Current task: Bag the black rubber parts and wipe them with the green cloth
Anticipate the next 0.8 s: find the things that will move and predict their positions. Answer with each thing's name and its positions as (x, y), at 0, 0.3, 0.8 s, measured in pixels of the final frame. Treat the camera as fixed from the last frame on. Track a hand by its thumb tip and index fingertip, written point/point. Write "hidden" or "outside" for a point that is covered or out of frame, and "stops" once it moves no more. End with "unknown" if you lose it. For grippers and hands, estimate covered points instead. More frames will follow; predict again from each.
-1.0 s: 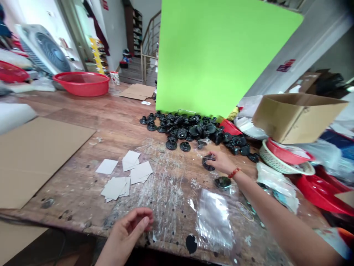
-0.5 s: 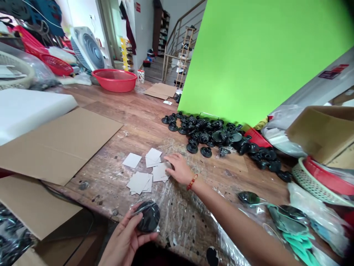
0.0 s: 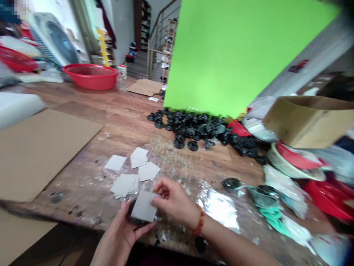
black rubber part: (231, 183) (222, 187) (200, 196)
grey cardboard square: (145, 206) (152, 211) (150, 204)
left hand: (134, 201)/(139, 196) (164, 216)/(153, 202) (161, 206)/(151, 194)
right hand: (153, 200)/(154, 193) (213, 189)/(207, 183) (205, 190)/(199, 190)

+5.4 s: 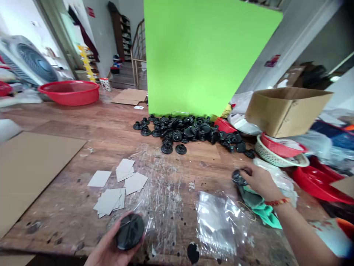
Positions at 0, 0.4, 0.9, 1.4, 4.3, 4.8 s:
black rubber part: (240, 177) (163, 186) (157, 185) (157, 185) hidden hidden
black rubber part: (130, 231) (121, 238) (102, 238) hidden hidden hidden
grey cardboard square: (136, 183) (136, 183) (130, 187) (96, 234) hidden hidden
clear plastic bag: (134, 220) (123, 233) (104, 233) hidden hidden hidden
left hand: (126, 225)/(126, 210) (129, 231)/(125, 217) (91, 226)/(103, 220) (105, 231)/(107, 216) unknown
right hand: (240, 172)/(237, 171) (160, 187)/(158, 175) (133, 189)/(131, 186) (95, 263)/(97, 230) (130, 201)/(122, 195) (135, 201)/(134, 196)

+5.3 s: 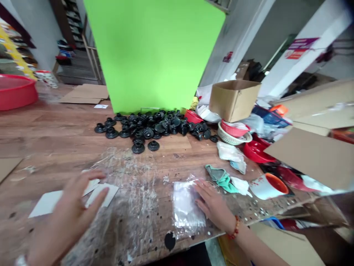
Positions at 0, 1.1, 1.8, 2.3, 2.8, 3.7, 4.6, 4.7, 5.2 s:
green cloth: (221, 179) (221, 179) (221, 179) (221, 179) (221, 179) (190, 166) (159, 182) (154, 186) (152, 174)
black rubber part: (153, 146) (153, 146) (153, 146) (153, 143) (185, 183) (187, 191) stops
black rubber part: (138, 148) (138, 148) (138, 148) (138, 148) (138, 148) (139, 147) (152, 170) (148, 170) (129, 172)
left hand: (108, 187)/(105, 176) (185, 214)/(187, 201) unknown
right hand: (198, 199)/(194, 187) (219, 165)/(214, 164) (99, 206)/(108, 191) (149, 148)/(145, 144) (184, 182)/(180, 178) (196, 150)/(193, 153) (155, 149)/(151, 160) (152, 153)/(145, 168) (139, 143)/(140, 140)

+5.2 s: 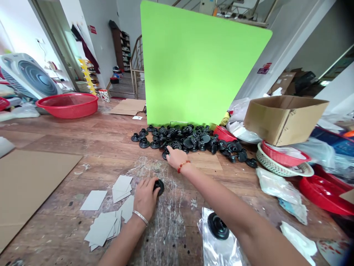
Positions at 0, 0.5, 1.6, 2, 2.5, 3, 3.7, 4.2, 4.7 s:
green cloth: (182, 196) (178, 182) (174, 155) (174, 177) (176, 190) (199, 157) (187, 185) (181, 212) (174, 180)
black rubber part: (166, 154) (163, 177) (148, 176) stops
black rubber part: hidden hidden (178, 145) (167, 168) (171, 191) (160, 216) stops
black rubber part: hidden hidden hidden hidden hidden hidden (179, 176) (165, 198) (137, 188)
left hand: (159, 188)/(159, 180) (161, 178)/(159, 170) (144, 169)/(143, 170) (160, 165)/(160, 165) (176, 187)/(172, 183) (157, 214)/(159, 205) (170, 187)/(167, 181) (171, 200)/(167, 191) (136, 185)/(130, 178)
right hand: (168, 156)/(169, 153) (167, 171)/(165, 162) (174, 152)/(178, 146) (172, 173)/(173, 167) (173, 202)/(178, 179) (195, 145)/(197, 153) (184, 177)/(179, 172) (178, 183)/(171, 188) (177, 171)/(183, 182)

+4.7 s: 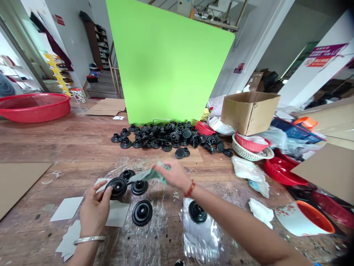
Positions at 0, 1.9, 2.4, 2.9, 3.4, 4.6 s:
green cloth: (150, 174) (186, 155) (166, 177) (155, 191) (158, 189) (169, 170)
black rubber part: (116, 188) (131, 198) stops
black rubber part: hidden (184, 149) (159, 171) (149, 201) (138, 180) (160, 200)
left hand: (114, 185)/(108, 179) (109, 192)/(111, 184) (136, 183)/(137, 177) (151, 195)/(154, 189) (137, 176)/(134, 169) (156, 186)/(154, 179)
right hand: (154, 166)/(162, 176) (182, 150)/(186, 146) (165, 174)/(159, 169) (148, 181)/(145, 185) (156, 185)/(155, 175) (159, 177)/(155, 165)

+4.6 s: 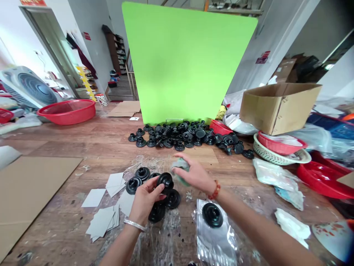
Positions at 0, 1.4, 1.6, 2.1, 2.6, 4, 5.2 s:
green cloth: (181, 170) (226, 156) (226, 158) (187, 194) (180, 214) (178, 207) (217, 154)
black rubber part: (165, 183) (145, 175) (144, 175) (140, 179) stops
black rubber part: hidden (224, 146) (227, 150) (167, 183) (172, 189) hidden (162, 192)
black rubber part: hidden hidden hidden (217, 166) (217, 166) (167, 193) (171, 180)
black rubber part: hidden hidden hidden (219, 148) (219, 148) (219, 148) (212, 148)
left hand: (168, 184)/(166, 177) (143, 173)/(144, 168) (144, 171)/(143, 166) (176, 187)/(174, 178) (178, 201)/(175, 178) (174, 197)/(164, 179) (175, 171)/(174, 166)
right hand: (171, 176)/(167, 164) (225, 144)/(227, 143) (224, 147)/(225, 148) (180, 192)/(170, 182) (176, 171)/(169, 185) (172, 171)/(165, 182) (207, 145)/(207, 145)

